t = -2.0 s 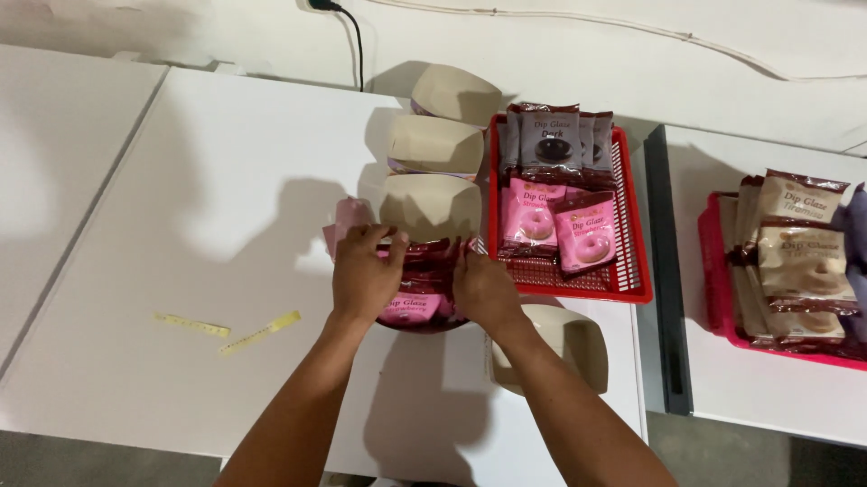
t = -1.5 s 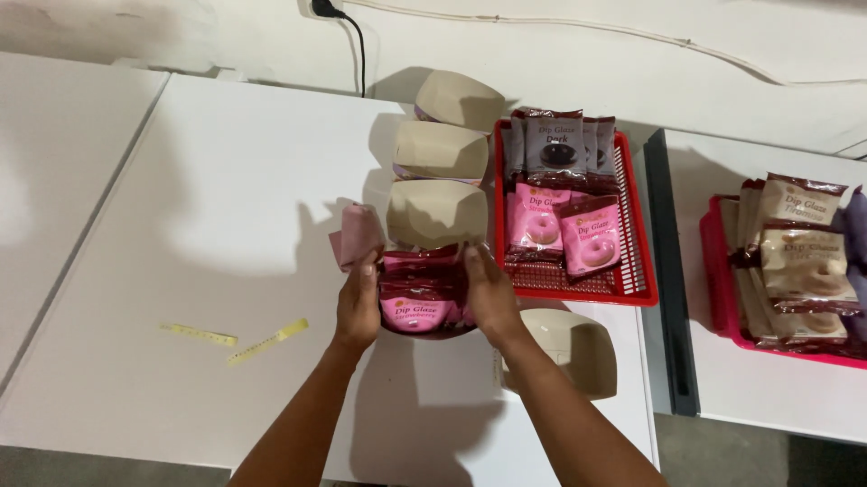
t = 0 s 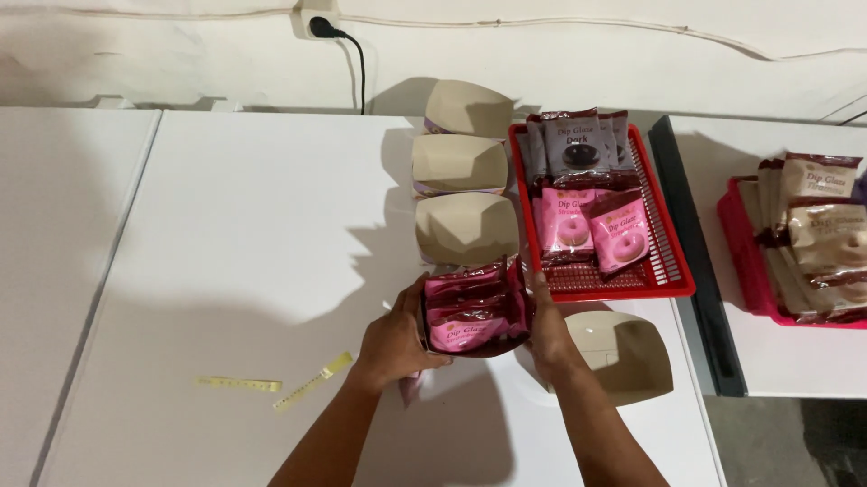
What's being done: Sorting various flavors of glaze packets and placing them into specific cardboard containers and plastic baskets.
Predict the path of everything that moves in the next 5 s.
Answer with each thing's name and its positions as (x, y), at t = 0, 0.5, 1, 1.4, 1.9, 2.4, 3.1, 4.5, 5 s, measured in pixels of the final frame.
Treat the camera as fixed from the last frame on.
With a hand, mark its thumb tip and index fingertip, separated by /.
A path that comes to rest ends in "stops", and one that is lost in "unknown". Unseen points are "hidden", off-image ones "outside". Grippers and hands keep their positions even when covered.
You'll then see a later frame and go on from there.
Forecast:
cardboard tray of pink glaze packets: (473, 314) (414, 314) (325, 276) (328, 209) (347, 177) (352, 177) (349, 165) stops
pink cloth: (409, 386) (376, 374) (310, 338) (309, 284) (330, 267) (331, 268) (339, 246) hidden (363, 309)
cardboard tray: (466, 227) (466, 227) (466, 227) (466, 227) (466, 227) (466, 227) (477, 232) (441, 295) (441, 297)
left hand: (447, 365)/(421, 275) (386, 357)/(378, 275) (322, 320)/(306, 257) (321, 259)/(295, 209) (344, 228)/(321, 192) (352, 228)/(323, 191) (364, 246)/(346, 231) (388, 311)/(387, 320) (371, 302)/(359, 308)
right hand: (540, 275)/(506, 279) (500, 286)/(466, 300) (419, 256)/(401, 267) (409, 219)/(394, 216) (416, 199)/(408, 193) (421, 206)/(414, 200) (464, 287)/(466, 264) (570, 170)/(567, 174) (576, 157)/(577, 150)

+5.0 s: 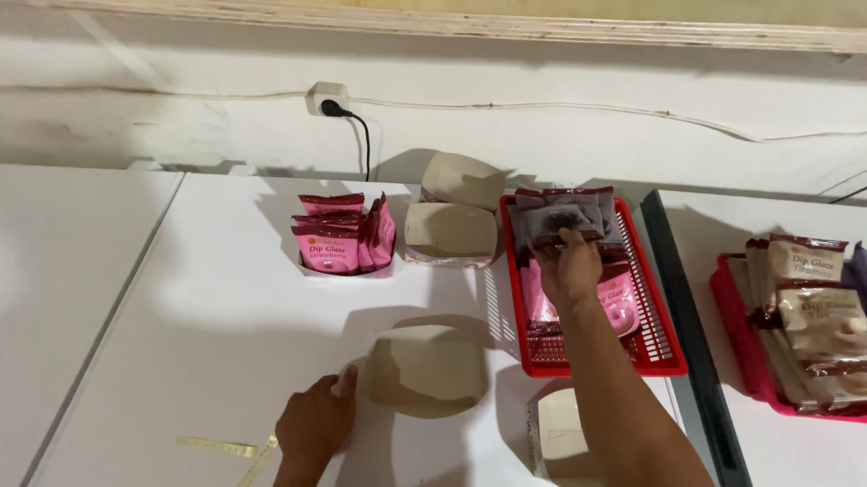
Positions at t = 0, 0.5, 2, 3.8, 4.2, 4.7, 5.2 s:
pink cloth: (341, 384) (273, 432) stops
dark glaze packet: (562, 225) (408, 337) (387, 407) (429, 389) (416, 396) (406, 391) (402, 397)
dark glaze packet: hidden (556, 220) (556, 220) (525, 248) (445, 308) (413, 347) (398, 364)
left hand: (353, 374)/(343, 378) (380, 326)/(389, 317) (388, 426)/(390, 376) (408, 411)/(402, 363) (412, 404)/(403, 356) (413, 410)/(405, 356) (412, 409)/(408, 362)
right hand: (561, 231)/(563, 224) (445, 359)/(441, 332) (407, 414)/(402, 388) (519, 278)/(528, 253) (481, 295)/(460, 287) (446, 325)/(442, 321) (428, 351)/(423, 340)

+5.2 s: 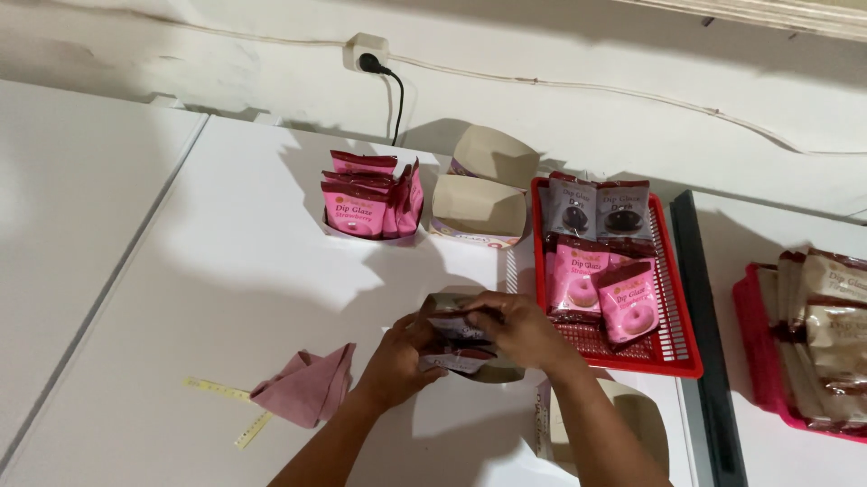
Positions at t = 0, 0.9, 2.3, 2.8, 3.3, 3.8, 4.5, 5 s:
dark glaze packet: (454, 361) (456, 358) hidden hidden hidden (477, 356) (487, 361) (480, 365)
dark glaze packet: (455, 329) (460, 343) hidden hidden hidden (486, 337) stops
dark glaze packet: (572, 208) (572, 208) (575, 219) (572, 218) (621, 216) (521, 283) (490, 318) (493, 325)
right hand: (471, 323)/(466, 311) (472, 391)/(463, 329) (563, 242)/(591, 236) (570, 224)/(577, 218) (600, 228)/(601, 214) (522, 287)/(522, 274) (517, 327)/(512, 317) (585, 234)/(596, 228)

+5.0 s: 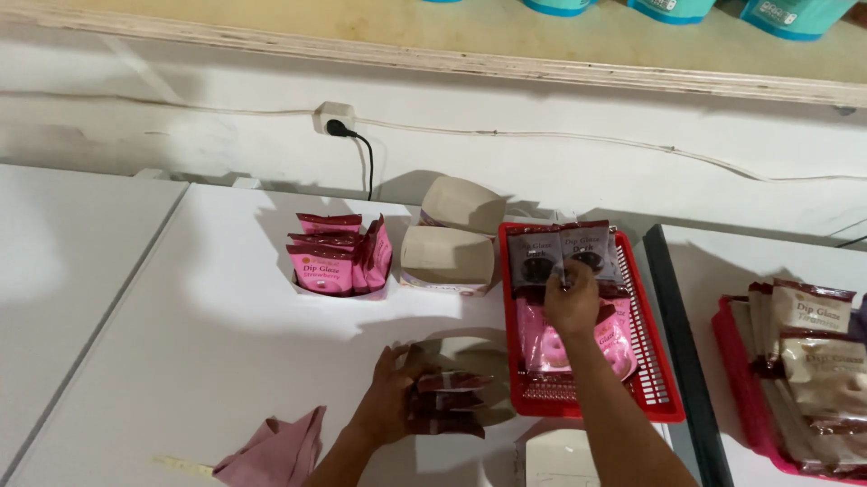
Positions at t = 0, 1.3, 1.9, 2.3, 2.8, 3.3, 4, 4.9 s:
cardboard tray: (461, 379) (461, 379) (461, 379) (448, 384) (454, 390) (435, 386) (418, 370) (427, 395)
dark glaze packet: (446, 423) (445, 421) (436, 433) (437, 399) (438, 405) (415, 397) (392, 380) (397, 372)
dark glaze packet: (446, 402) (448, 400) (442, 409) (441, 379) (443, 383) (420, 378) (394, 358) (397, 349)
dark glaze packet: (450, 383) (449, 383) (440, 389) (439, 363) (439, 369) (416, 365) (395, 341) (399, 339)
dark glaze packet: (536, 257) (456, 347) (440, 360) (439, 349) (437, 353) (416, 348) (393, 328) (395, 326)
bunch of dark glaze packets: (587, 250) (587, 250) (587, 250) (587, 250) (587, 250) (587, 250) (585, 250) (568, 247)
left hand: (438, 420)/(435, 366) (443, 393)/(434, 345) (427, 396)/(431, 358) (436, 408)/(428, 346) (445, 420)/(416, 336) (420, 405)/(400, 335) (399, 390)/(373, 323) (426, 353)/(373, 288)
right hand: (549, 274)/(559, 268) (464, 347)/(461, 338) (475, 350)/(453, 344) (451, 416)/(467, 331) (479, 412)/(511, 378) (476, 420)/(494, 382) (583, 271)/(631, 254) (590, 262)/(587, 250)

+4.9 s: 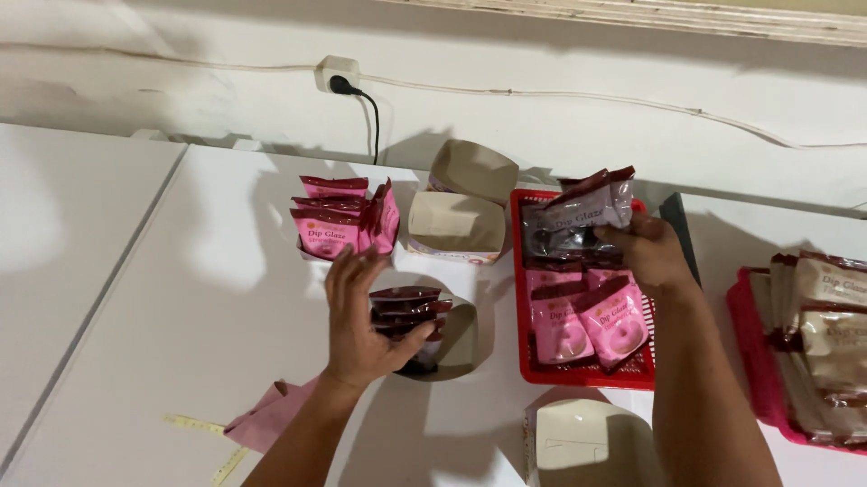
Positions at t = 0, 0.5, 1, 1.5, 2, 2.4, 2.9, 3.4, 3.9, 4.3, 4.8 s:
cardboard tray: (431, 340) (431, 340) (431, 340) (431, 340) (431, 340) (431, 340) (431, 340) (431, 340) (421, 352) (370, 345) (324, 314)
dark glaze packet: (406, 341) (392, 353) (392, 353) (392, 353) (392, 353) (392, 353) (392, 353) (392, 353) (404, 354) (354, 346) (303, 314)
dark glaze packet: (406, 319) (394, 329) (394, 329) (394, 329) (394, 329) (394, 329) (394, 329) (394, 329) (408, 323) (360, 317) (309, 286)
dark glaze packet: (409, 307) (406, 321) (406, 321) (406, 321) (406, 321) (406, 321) (406, 321) (406, 321) (406, 308) (350, 301) (299, 272)
dark glaze packet: (405, 295) (407, 307) (407, 307) (407, 307) (407, 307) (407, 307) (407, 307) (407, 307) (404, 292) (352, 286) (302, 260)
bunch of dark glaze packets: (580, 219) (499, 321) (495, 322) (491, 329) (485, 322) (475, 312) (471, 312) (469, 321) (459, 330) (422, 325) (373, 300)
left hand: (434, 324)/(381, 258) (498, 339)/(487, 287) (495, 315)/(479, 300) (495, 333)/(460, 322) (480, 311)/(463, 329) (479, 334)/(469, 344) (478, 343)/(471, 350) (466, 330)/(454, 340) (421, 384)/(397, 295) (366, 380)/(359, 292) (320, 347)/(301, 273)
right hand: (602, 234)/(599, 222) (512, 327)/(507, 308) (528, 315)/(499, 310) (516, 313)/(488, 317) (514, 310)/(474, 303) (488, 322)/(472, 315) (482, 331)/(466, 331) (480, 329)/(481, 327) (495, 323)/(480, 312) (462, 321)/(448, 306) (417, 298)/(401, 288)

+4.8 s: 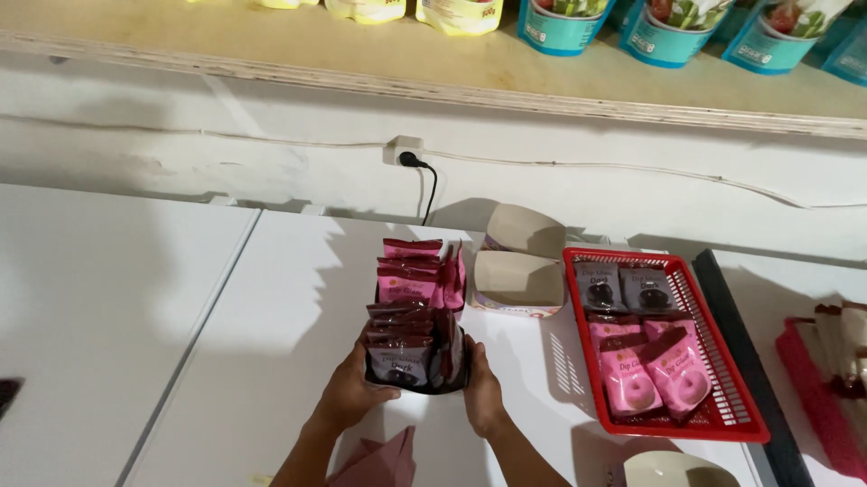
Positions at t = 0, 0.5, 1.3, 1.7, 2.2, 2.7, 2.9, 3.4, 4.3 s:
empty cardboard tray: (519, 283) (519, 283) (517, 349) (526, 404) outside outside hidden hidden hidden
red plastic basket with packets: (658, 342) (658, 342) (658, 342) (658, 342) (638, 335) (619, 345) (620, 350) (640, 334) (433, 346)
left hand: (397, 396)/(374, 322) (398, 392)/(370, 316) (419, 420)/(361, 387) (497, 473)/(498, 448) (592, 442)/(571, 431) (568, 365)/(553, 360) (565, 368)/(555, 361) (576, 343)/(567, 337) (318, 369)/(311, 358)
right hand: (481, 344)/(459, 334) (478, 338)/(458, 331) (523, 389)/(521, 386) (542, 427)/(542, 422) (682, 369)/(701, 354) (687, 368)/(702, 370) (687, 373)/(698, 377) (718, 362)/(726, 367) (544, 377)/(549, 379)

